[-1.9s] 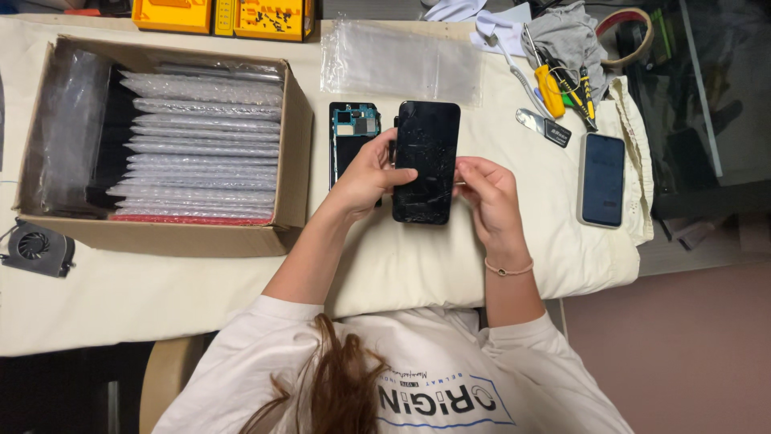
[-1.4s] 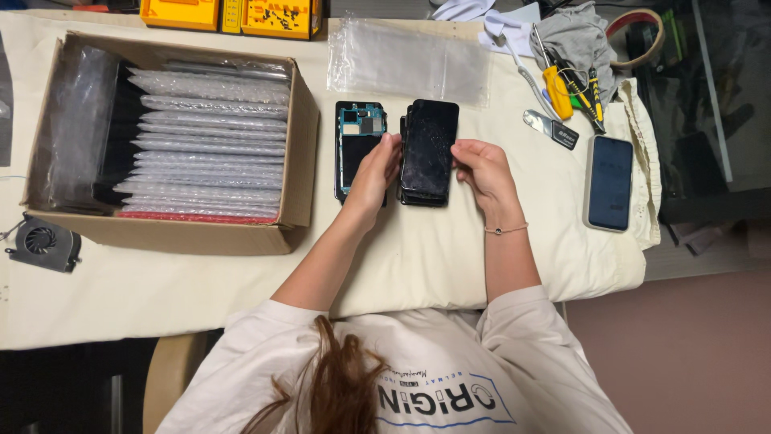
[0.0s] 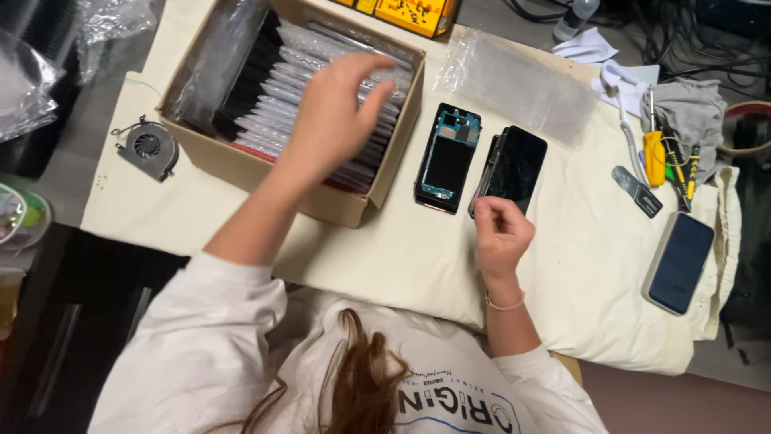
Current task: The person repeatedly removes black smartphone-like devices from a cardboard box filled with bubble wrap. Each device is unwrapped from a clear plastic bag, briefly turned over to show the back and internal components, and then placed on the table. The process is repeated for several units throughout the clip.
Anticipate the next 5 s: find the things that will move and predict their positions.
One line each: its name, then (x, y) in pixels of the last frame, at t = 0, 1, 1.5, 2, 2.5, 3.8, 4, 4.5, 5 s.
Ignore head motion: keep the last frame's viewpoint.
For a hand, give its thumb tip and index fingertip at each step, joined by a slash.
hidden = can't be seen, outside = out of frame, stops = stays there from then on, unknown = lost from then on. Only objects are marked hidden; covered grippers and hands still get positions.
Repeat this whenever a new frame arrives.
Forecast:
gray metal phone frame: hidden (383, 43) (529, 181) (480, 168) (474, 178) (468, 195) (477, 198) (509, 192) (502, 200)
clear plastic bag: hidden (386, 33) (538, 170) (514, 168) (509, 178) (499, 195) (502, 198) (518, 190) (517, 198)
left hand: (387, 87)/(393, 66) outside/(357, 2) (492, 143)/(479, 112) (437, 171)/(444, 161) (424, 174)/(430, 170) (421, 185)/(426, 182) (427, 188)/(432, 184) (441, 180)/(450, 170) (443, 181)/(446, 175)
right hand: (481, 200)/(479, 202) (469, 187)/(466, 187) (576, 189)/(576, 179) (642, 219)/(605, 191) (590, 211)/(617, 206) (555, 266)/(549, 221) (546, 266)/(537, 225) (584, 245)/(568, 208) (585, 261)/(559, 222)

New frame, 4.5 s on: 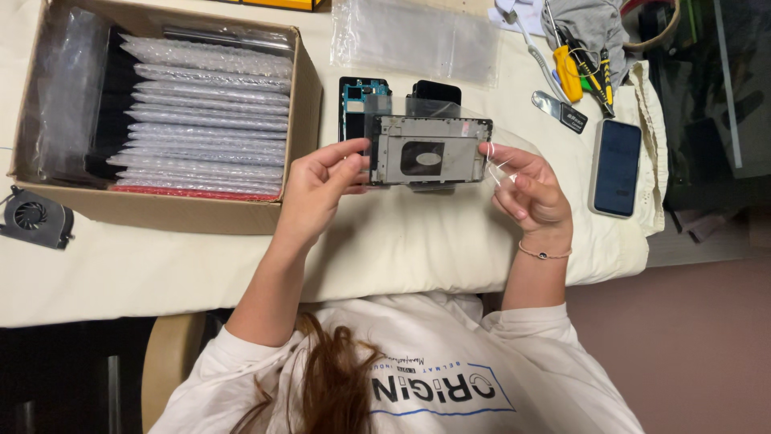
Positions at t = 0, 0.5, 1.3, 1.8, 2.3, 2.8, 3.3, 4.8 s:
gray metal phone frame: (429, 149) (424, 160) (440, 139) (430, 136) stops
clear plastic bag: (436, 145) (438, 153) (292, 138) (243, 140) (440, 182) (427, 43) outside (427, 26)
left hand: (353, 158)/(362, 144) (357, 158)/(360, 151) (177, 144)/(197, 151) (173, 158)/(194, 167) (401, 165)/(406, 188) (352, 24)/(361, 39) outside (358, 4)/(355, 10)
right hand: (515, 181)/(492, 149) (519, 197)/(487, 166) (521, 160)/(484, 145) (473, 159)/(477, 128) (459, 183)/(418, 157) (520, 142)/(487, 119) (534, 93)/(480, 90) (508, 32)/(507, 43)

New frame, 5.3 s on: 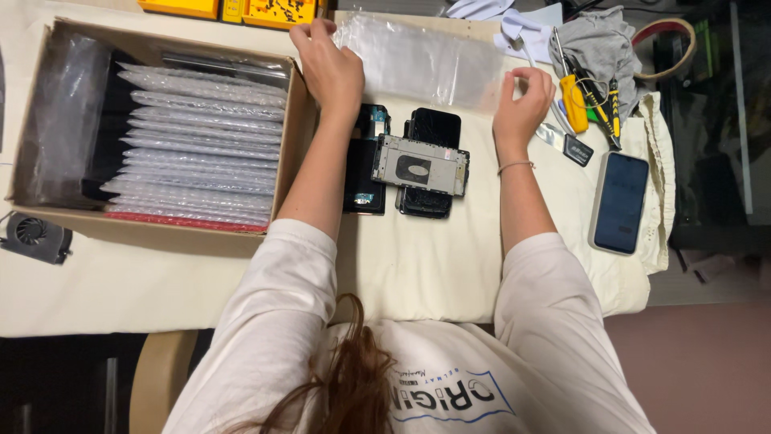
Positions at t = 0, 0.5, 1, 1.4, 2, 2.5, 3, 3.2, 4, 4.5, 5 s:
gray metal phone frame: (420, 165) (427, 165) (444, 149) (407, 147) (394, 135) (368, 147) (360, 151) (356, 157) stops
clear plastic bag: (422, 60) (414, 75) stops
phone screen with gray labeled back: hidden hidden hidden hidden hidden hidden hidden hidden (208, 67) (228, 55) (386, 246)
clear plastic bag: hidden hidden hidden hidden hidden hidden hidden hidden (217, 65) (257, 64) (399, 243)
left hand: (342, 51)/(336, 34) (380, 140)/(377, 143) (395, 126)/(393, 107) (379, 149)/(377, 122) (331, 158)/(339, 140) (348, 186)/(338, 154) (349, 236)/(351, 198) (291, 228)/(300, 199) (252, 232)/(265, 209) (241, 228)/(237, 184) (351, 251)/(357, 226)
right hand: (509, 78)/(509, 79) (479, 168)/(475, 165) (484, 191)/(490, 183) (410, 222)/(415, 211) (415, 171)/(414, 171) (392, 169)/(391, 176) (377, 161)/(377, 160) (316, 115)/(313, 112) (253, 50)/(251, 57) (300, 40)/(300, 44) (462, 203)/(460, 209)

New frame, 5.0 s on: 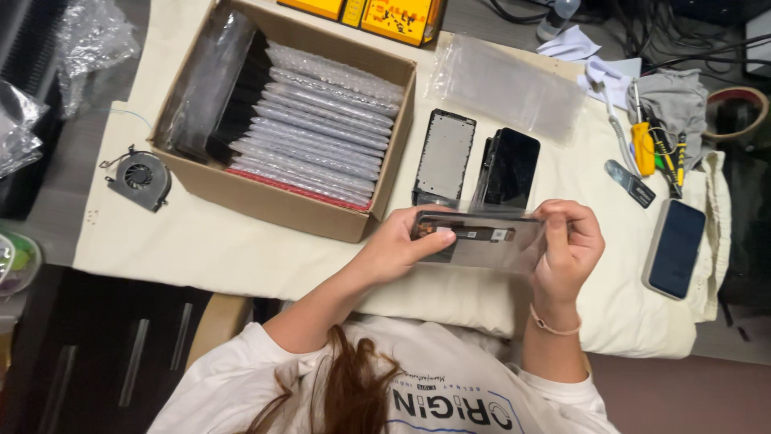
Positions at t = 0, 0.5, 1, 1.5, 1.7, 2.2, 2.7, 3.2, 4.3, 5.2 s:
phone screen with gray labeled back: (478, 240) (453, 226) (448, 229) (454, 223) (453, 224) (451, 235) (461, 238) (467, 242) (532, 189) (506, 178)
clear plastic bag: (492, 239) (492, 225) (489, 231) (496, 231) (498, 232) (503, 239) (489, 240) (480, 237) (392, 200) (420, 204)
left hand: (445, 240)/(451, 218) (424, 207)/(422, 209) (419, 214)/(418, 216) (428, 215)/(426, 214) (431, 213)/(429, 211) (427, 220)/(425, 221) (438, 223)/(437, 220) (429, 220)/(430, 219) (345, 197)/(356, 178) (384, 213)/(392, 191)
right hand: (562, 210)/(556, 216) (621, 238)/(600, 225) (573, 247)/(578, 236) (573, 241)/(586, 243) (575, 258)/(588, 262) (612, 273)/(562, 260) (571, 282)/(527, 249) (566, 265)/(546, 245) (579, 210)/(587, 221) (563, 188)/(570, 192)

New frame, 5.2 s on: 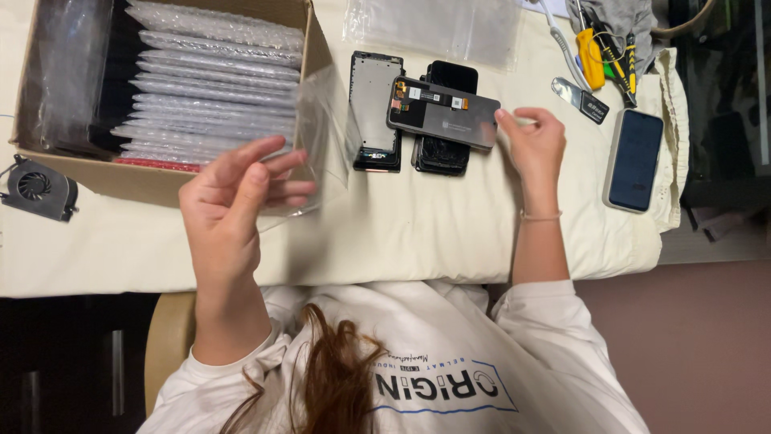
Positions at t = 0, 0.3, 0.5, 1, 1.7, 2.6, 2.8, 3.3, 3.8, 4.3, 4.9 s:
phone screen with gray labeled back: (443, 113) (440, 112) (440, 112) (440, 112) (440, 112) (447, 108) (460, 103) (441, 88) (408, 116) (381, 101) (379, 104)
clear plastic bag: (307, 151) (394, 249) (416, 198) (467, 15) (430, 19) stops
left hand: (268, 168)/(281, 142) (387, 212)/(415, 214) (385, 149)/(413, 154) outside outside (431, 89)/(388, 81) (426, 73)/(393, 67) (430, 110)/(453, 104) (387, 125)/(395, 121) (367, 109)/(351, 89) (369, 109)/(347, 87)
right hand: (500, 111)/(509, 116) (438, 262)/(410, 177) (443, 235)/(436, 223) (558, 11)/(559, 16) (506, 20)/(506, 25) (489, 122)/(485, 126) (504, 120)/(497, 122) (453, 159)/(455, 154) (432, 163)/(428, 155) (401, 139)/(406, 128) (396, 140)/(405, 125)

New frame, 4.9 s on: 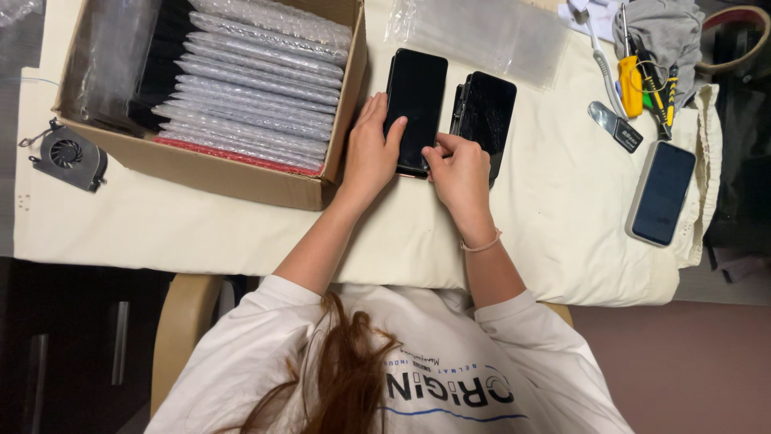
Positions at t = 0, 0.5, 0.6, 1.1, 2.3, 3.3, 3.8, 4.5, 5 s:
glossy black phone screen: hidden hidden hidden hidden (347, 142) (524, 176) (432, 184) (426, 183) (435, 201)
clear plastic bag: hidden hidden hidden hidden (354, 134) (545, 171) (466, 185) (458, 192) (459, 204)
left hand: (405, 116)/(385, 91) (346, 170)/(345, 142) (262, 115)/(260, 95) (140, 61)/(151, 56) (283, 105)/(276, 77) (448, 187)/(457, 190) (360, 165)/(365, 174) (371, 171)/(378, 181) (379, 180)/(382, 191)
right hand: (428, 149)/(438, 135) (383, 171)/(383, 183) (367, 182)/(375, 198) (381, 176)/(393, 200) (478, 152)/(439, 146) (446, 200)/(470, 173) (579, 190)/(581, 191) (551, 211)/(564, 214) (545, 255)/(514, 224)

